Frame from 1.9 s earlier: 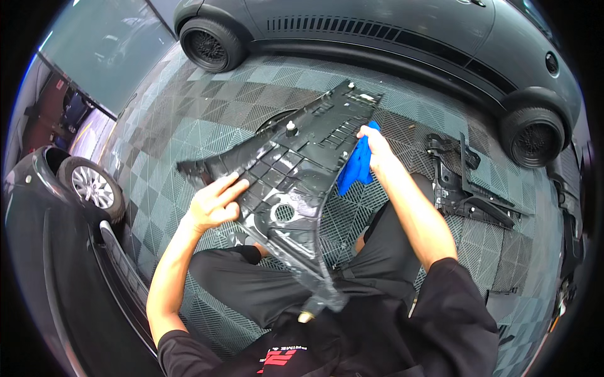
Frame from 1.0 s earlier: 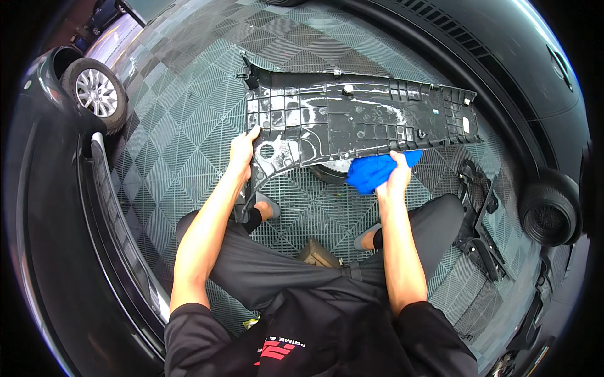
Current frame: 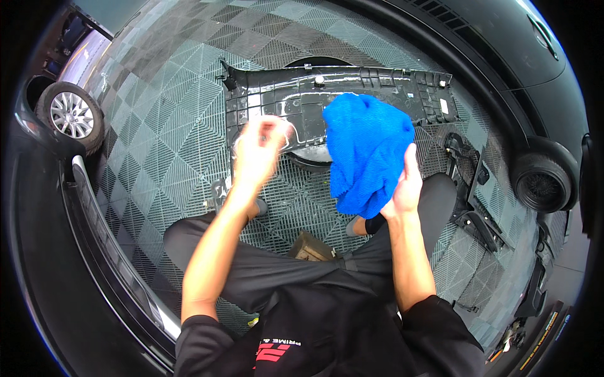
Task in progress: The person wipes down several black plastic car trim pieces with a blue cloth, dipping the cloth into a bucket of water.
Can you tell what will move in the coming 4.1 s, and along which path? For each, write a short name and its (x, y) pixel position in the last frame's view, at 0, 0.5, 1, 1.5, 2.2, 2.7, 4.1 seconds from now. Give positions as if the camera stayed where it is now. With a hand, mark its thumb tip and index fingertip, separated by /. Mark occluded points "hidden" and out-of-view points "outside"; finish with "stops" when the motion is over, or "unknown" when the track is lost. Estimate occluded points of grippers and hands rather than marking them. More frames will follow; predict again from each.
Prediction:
black plastic pillar trim panel: (316, 102) (316, 102) (306, 107) (326, 95) (303, 98) (347, 83) (383, 81)
blue microfiber cloth: (366, 153) (349, 193) (397, 131) (271, 118) (400, 170) (358, 147) (427, 145)
left hand: (291, 129)/(278, 120) (313, 145)/(306, 147) (225, 122)/(239, 133) (224, 110)/(239, 116) (206, 110)/(224, 113) (146, 126)/(164, 104) (322, 120)/(319, 75)
right hand: (414, 143)/(375, 129) (394, 182)/(366, 152) (452, 126)/(420, 93) (271, 172)/(250, 145) (450, 157)/(418, 133) (381, 110)/(376, 106) (414, 119)/(416, 99)

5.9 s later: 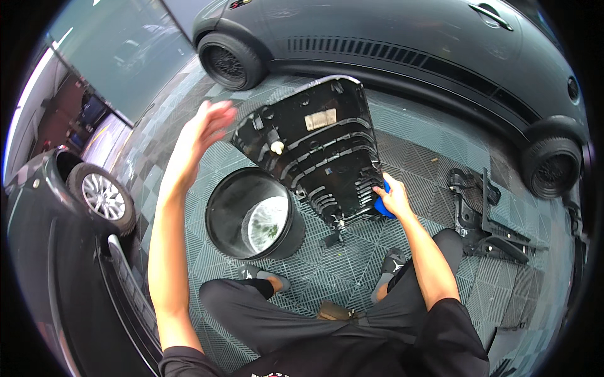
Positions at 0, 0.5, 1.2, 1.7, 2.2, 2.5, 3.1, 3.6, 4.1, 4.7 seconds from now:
black plastic pillar trim panel: (321, 151) (324, 159) (317, 167) (338, 148) (339, 146) (339, 146) (329, 147) (328, 152) (333, 149) (277, 150)
blue microfiber cloth: (383, 202) (396, 189) (331, 72) (270, 148) (270, 156) (268, 159) (261, 170) (253, 205) (260, 171) (306, 166)
left hand: (207, 109)/(230, 110) (267, 78)/(288, 104) (279, 72)/(287, 100) (255, 67)/(292, 95) (247, 70)/(288, 97) (247, 72)/(288, 98) (253, 74)/(275, 103) (244, 74)/(302, 94) (254, 71)/(296, 91) (279, 88)/(287, 108)
right hand: (375, 189)/(377, 174) (397, 186)/(401, 171) (330, 111)/(325, 89) (280, 182)/(269, 142) (277, 188)/(267, 142) (276, 187)/(265, 144) (268, 206)/(265, 157) (252, 185)/(251, 136) (262, 190)/(267, 144) (326, 153)/(305, 126)

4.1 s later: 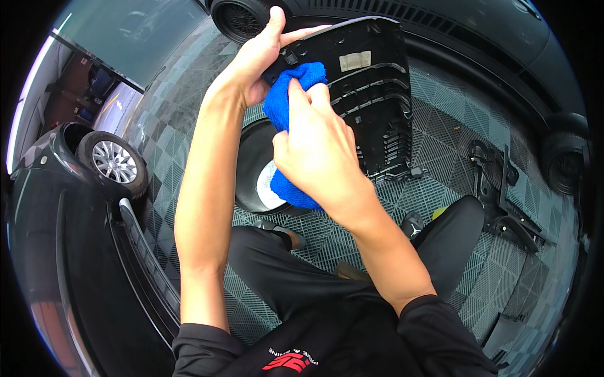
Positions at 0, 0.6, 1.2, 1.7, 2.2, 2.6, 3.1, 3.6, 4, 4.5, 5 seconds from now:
black plastic pillar trim panel: (363, 92) (303, 90) (362, 89) (388, 78) (376, 70) (372, 62) (324, 100) (306, 94) (340, 84) (362, 88) (360, 88)
blue microfiber cloth: (285, 108) (336, 107) (296, 104) (322, 82) (319, 76) (333, 94) (341, 112) (330, 101) (355, 145) (313, 127) (317, 119)
left hand: (280, 8)/(323, 33) (308, 25)/(314, 48) (306, 25)/(309, 44) (307, 27)/(315, 51) (304, 28)/(312, 52) (304, 28)/(311, 50) (308, 27)/(314, 47) (309, 29)/(311, 50) (313, 28)/(317, 48) (302, 26)/(311, 45) (301, 26)/(310, 43)
right hand: (287, 129)/(294, 81) (358, 94)/(335, 65) (302, 123)/(304, 81) (332, 94)/(323, 53) (333, 94)/(307, 56) (347, 108)/(325, 64) (350, 100)/(326, 74) (337, 90)/(313, 70) (363, 129)/(361, 91) (324, 139)/(311, 100) (328, 133)/(305, 103)

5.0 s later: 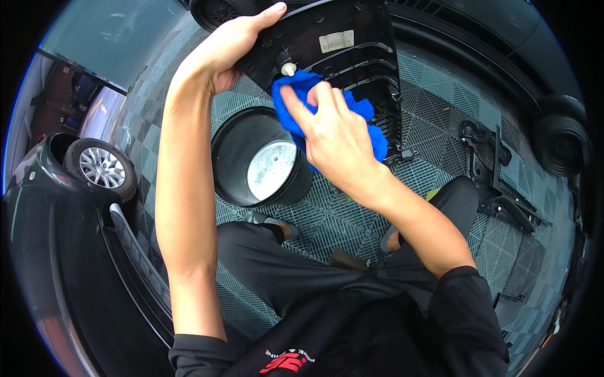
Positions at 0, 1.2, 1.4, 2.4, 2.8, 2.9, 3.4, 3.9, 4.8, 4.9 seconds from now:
black plastic pillar trim panel: (344, 71) (340, 71) (340, 70) (349, 39) (326, 52) (308, 85) (318, 86) (340, 73) stops
blue microfiber cloth: (300, 106) (299, 111) (311, 127) (310, 93) (324, 96) (337, 101) (338, 80) (314, 116) (307, 126) (309, 131)
right hand: (313, 120)/(286, 90) (318, 133)/(293, 94) (328, 142)/(302, 98) (323, 88)/(312, 53) (340, 96)/(310, 73) (351, 88)/(322, 65) (352, 84)/(323, 61) (327, 124)/(304, 96) (320, 136)/(300, 109) (324, 137)/(303, 111)

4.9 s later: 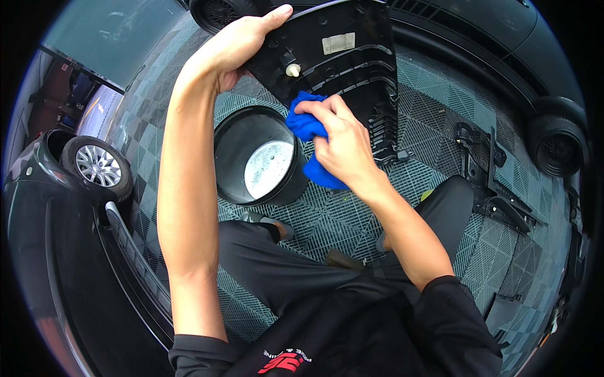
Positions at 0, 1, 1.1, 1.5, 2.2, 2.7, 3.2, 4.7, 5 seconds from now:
black plastic pillar trim panel: (342, 75) (345, 70) (346, 69) (328, 72) (315, 75) (309, 73) (332, 76) (317, 73) (322, 58)
blue microfiber cloth: (309, 127) (322, 113) (324, 121) (361, 79) (345, 61) (342, 48) (369, 76) (345, 93) (331, 96)
left hand: (284, 12)/(294, 36) (287, 11)/(296, 36) (284, 14)/(290, 38) (297, 8)/(301, 20) (298, 18)/(304, 23) (298, 15)/(303, 21) (303, 17)/(303, 23) (298, 20)/(305, 26) (300, 17)/(302, 21)
right hand: (323, 133)/(304, 107) (331, 117)/(318, 86) (333, 116)/(317, 86) (377, 71)/(393, 40) (356, 61)/(372, 20) (357, 73)/(352, 20) (376, 96)/(378, 51) (359, 82)/(368, 33) (351, 110)/(348, 66)

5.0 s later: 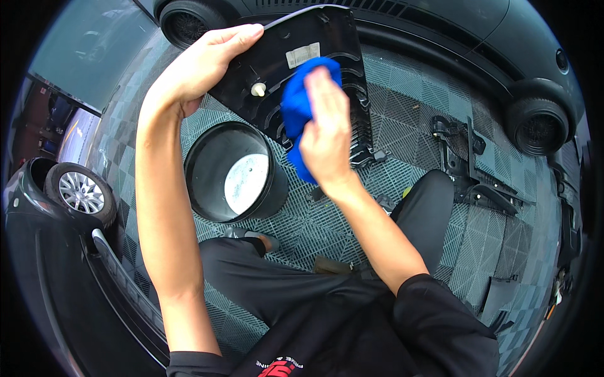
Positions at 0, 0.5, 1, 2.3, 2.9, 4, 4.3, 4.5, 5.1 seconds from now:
black plastic pillar trim panel: (288, 71) (306, 84) (306, 85) (308, 89) (308, 84) (307, 85) (300, 91) (307, 85) (296, 90)
blue microfiber cloth: (300, 108) (283, 124) (279, 127) (284, 143) (294, 141) (308, 137) (315, 129) (316, 127) (316, 123)
left hand: (262, 31)/(267, 34) (251, 28)/(255, 31) (254, 32)/(268, 43) (258, 29)/(270, 42) (252, 28)/(262, 43) (253, 30)/(267, 44) (254, 28)/(261, 36) (250, 28)/(256, 35) (247, 30)/(252, 34)
right hand: (322, 120)/(315, 76) (294, 141)/(277, 112) (297, 149)/(274, 129) (302, 156)/(289, 125) (311, 142)/(295, 108) (331, 132)/(316, 106) (341, 126)/(326, 94) (331, 130)/(321, 100) (342, 123)/(330, 89)

